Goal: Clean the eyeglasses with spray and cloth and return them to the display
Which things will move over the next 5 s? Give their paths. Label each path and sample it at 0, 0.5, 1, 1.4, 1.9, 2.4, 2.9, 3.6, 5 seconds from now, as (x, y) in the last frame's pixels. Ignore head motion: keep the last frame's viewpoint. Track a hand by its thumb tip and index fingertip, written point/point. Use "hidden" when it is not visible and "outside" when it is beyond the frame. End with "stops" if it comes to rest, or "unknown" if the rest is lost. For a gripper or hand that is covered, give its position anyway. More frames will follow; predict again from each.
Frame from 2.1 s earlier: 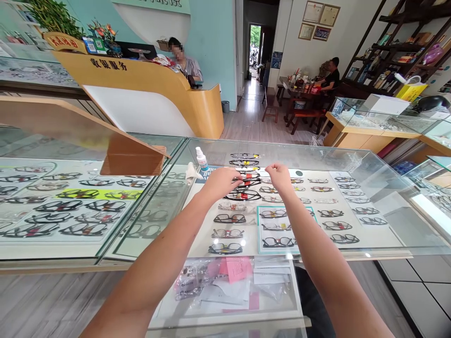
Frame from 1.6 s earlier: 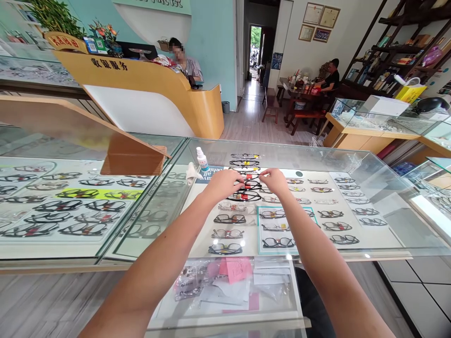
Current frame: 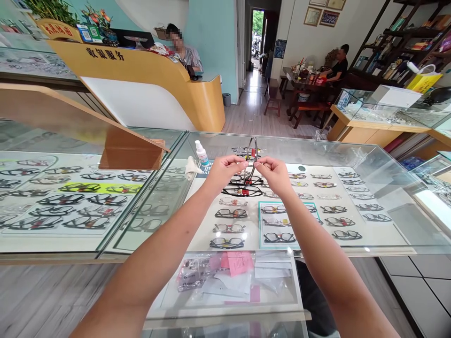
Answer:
thin dark-framed eyeglasses with red tag: (252, 160) (242, 152) (245, 154) (249, 156) (253, 155) (262, 151) (261, 151) (248, 157) (261, 154)
small white spray bottle: (202, 153) (202, 153) (202, 153) (202, 153) (202, 153) (202, 152) (203, 151) (225, 161) (206, 149)
left hand: (251, 165)/(246, 166) (240, 154)/(235, 156) unknown
right hand: (254, 163)/(256, 167) (264, 161)/(269, 166) (249, 170)/(243, 160) (268, 158)/(273, 142) (245, 171)/(245, 166) (254, 164)/(250, 157) (254, 162)/(249, 160) (246, 168)/(238, 174) (260, 157)/(250, 158)

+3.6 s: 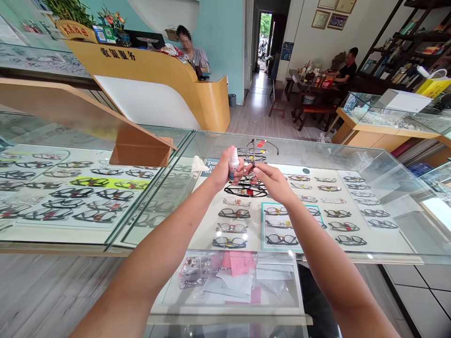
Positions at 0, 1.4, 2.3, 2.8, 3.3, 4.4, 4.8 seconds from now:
thin dark-framed eyeglasses with red tag: (255, 158) (267, 155) (268, 155) (269, 155) (268, 154) (253, 163) (253, 163)
small white spray bottle: (234, 161) (214, 148) (212, 151) stops
cream cleaning cloth: (198, 166) (198, 166) (198, 166) (195, 163) (210, 134) (242, 154) (241, 151)
left hand: (231, 139)/(236, 169) (222, 152)/(219, 149) (214, 158)/(210, 144) (200, 166)/(194, 163) (209, 132)/(210, 133) (248, 156)/(245, 161) (248, 157)/(248, 161)
right hand: (253, 168)/(244, 174) (267, 158)/(257, 159) (268, 157)/(258, 159) (269, 156)/(260, 157) (267, 158)/(258, 160) (252, 170)/(245, 175) (251, 169)/(243, 175)

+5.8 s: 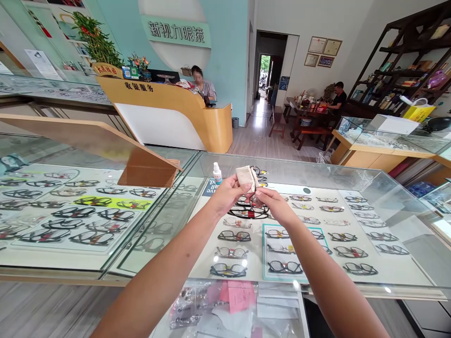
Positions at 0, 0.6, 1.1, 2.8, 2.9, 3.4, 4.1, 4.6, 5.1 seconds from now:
thin dark-framed eyeglasses with red tag: (254, 186) (254, 185) (251, 187) (252, 187) (254, 186) (252, 188) (256, 186) (255, 185) (271, 178)
cream cleaning cloth: (245, 178) (245, 177) (238, 178) (239, 178) (241, 178) (241, 180) (246, 179) (244, 178) (252, 185)
left hand: (255, 186)/(253, 178) (254, 185)/(254, 178) (248, 175)/(252, 178) (249, 175)/(251, 182) (251, 178)/(254, 180) (249, 175)/(253, 180) (256, 184)/(253, 179) (249, 173)/(255, 179) (257, 183)/(259, 182)
right hand: (254, 191)/(247, 200) (256, 190)/(248, 198) (253, 194)/(244, 203) (254, 194)/(248, 207) (256, 191)/(249, 203) (255, 193)/(250, 206) (258, 190)/(254, 202) (258, 189)/(253, 201) (275, 178)/(265, 184)

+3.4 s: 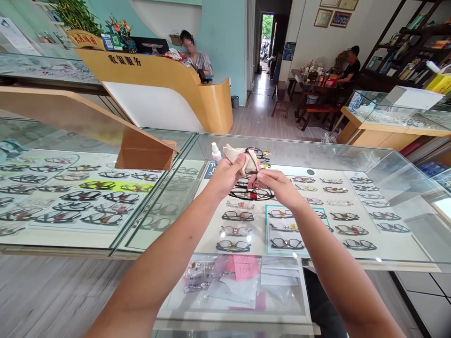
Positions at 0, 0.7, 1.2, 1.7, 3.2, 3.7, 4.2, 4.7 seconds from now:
thin dark-framed eyeglasses with red tag: (252, 167) (257, 165) (256, 165) (274, 156) (274, 158) (270, 158) stops
cream cleaning cloth: (240, 159) (246, 157) (243, 156) (253, 165) (261, 170) stops
left hand: (249, 153)/(254, 159) (257, 163)/(254, 158) (249, 151)/(256, 159) (258, 162)/(260, 161) (271, 179)/(272, 170) (272, 176)/(267, 178) (271, 170)/(268, 176) (266, 165)/(266, 172)
right hand: (256, 173)/(251, 187) (259, 169)/(255, 182) (259, 168)/(254, 181) (278, 156)/(267, 163) (272, 157)/(261, 160) (269, 159)/(259, 166) (267, 160)/(259, 173) (267, 161)/(259, 171)

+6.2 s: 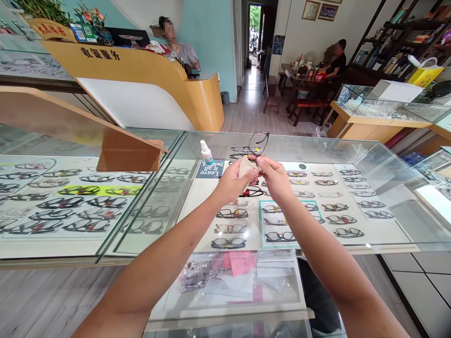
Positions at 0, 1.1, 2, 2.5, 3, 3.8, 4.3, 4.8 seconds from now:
thin dark-framed eyeglasses with red tag: (257, 155) (258, 155) (273, 150) (274, 152) (284, 150) (265, 163) (256, 169) (250, 152)
cream cleaning cloth: (247, 169) (247, 172) (199, 163) (184, 160) (184, 166) stops
right hand: (257, 158)/(249, 162) (259, 158)/(250, 162) (278, 148)/(270, 151) (281, 149)/(276, 155) (290, 144)/(286, 151) (271, 161)/(269, 172) (267, 168)/(265, 182) (285, 147)/(272, 148)

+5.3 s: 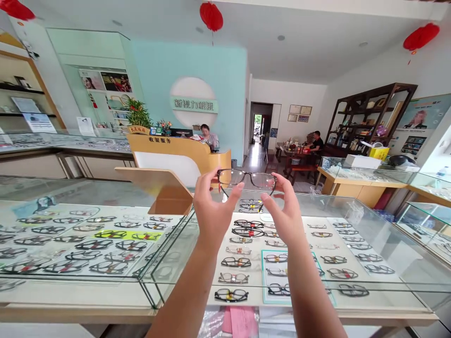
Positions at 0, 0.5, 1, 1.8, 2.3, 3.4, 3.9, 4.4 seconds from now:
thin dark-framed eyeglasses with red tag: (247, 179) (251, 194) (247, 192) (251, 200) (254, 195) stops
left hand: (240, 183)/(223, 169) (245, 196)/(225, 177) (237, 201)/(212, 181) (241, 209)/(217, 187) (239, 204)/(222, 185) (239, 203)/(215, 180) (242, 203)/(219, 179) (244, 202)/(222, 180)
right hand: (263, 195)/(272, 175) (265, 208)/(277, 185) (269, 206)/(276, 181) (272, 212)/(278, 189) (271, 211)/(288, 183) (269, 208)/(281, 182) stops

